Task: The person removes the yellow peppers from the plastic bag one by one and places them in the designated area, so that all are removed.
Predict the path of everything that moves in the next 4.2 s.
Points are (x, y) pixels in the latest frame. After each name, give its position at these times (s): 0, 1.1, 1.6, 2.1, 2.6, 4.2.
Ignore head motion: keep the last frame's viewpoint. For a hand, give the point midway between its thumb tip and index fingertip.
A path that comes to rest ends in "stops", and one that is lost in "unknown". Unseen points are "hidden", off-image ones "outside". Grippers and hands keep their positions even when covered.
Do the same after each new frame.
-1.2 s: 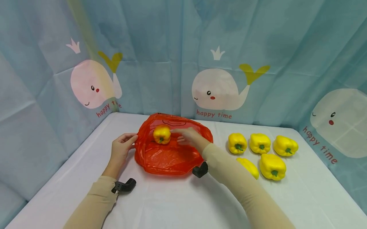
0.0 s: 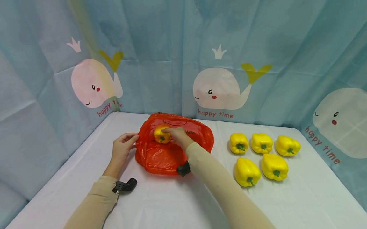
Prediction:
yellow bell pepper: (162, 134) (172, 141) (186, 140) (205, 141) (226, 143) hidden
right hand: (165, 130) (175, 138) (189, 140) (208, 141) (230, 144) unknown

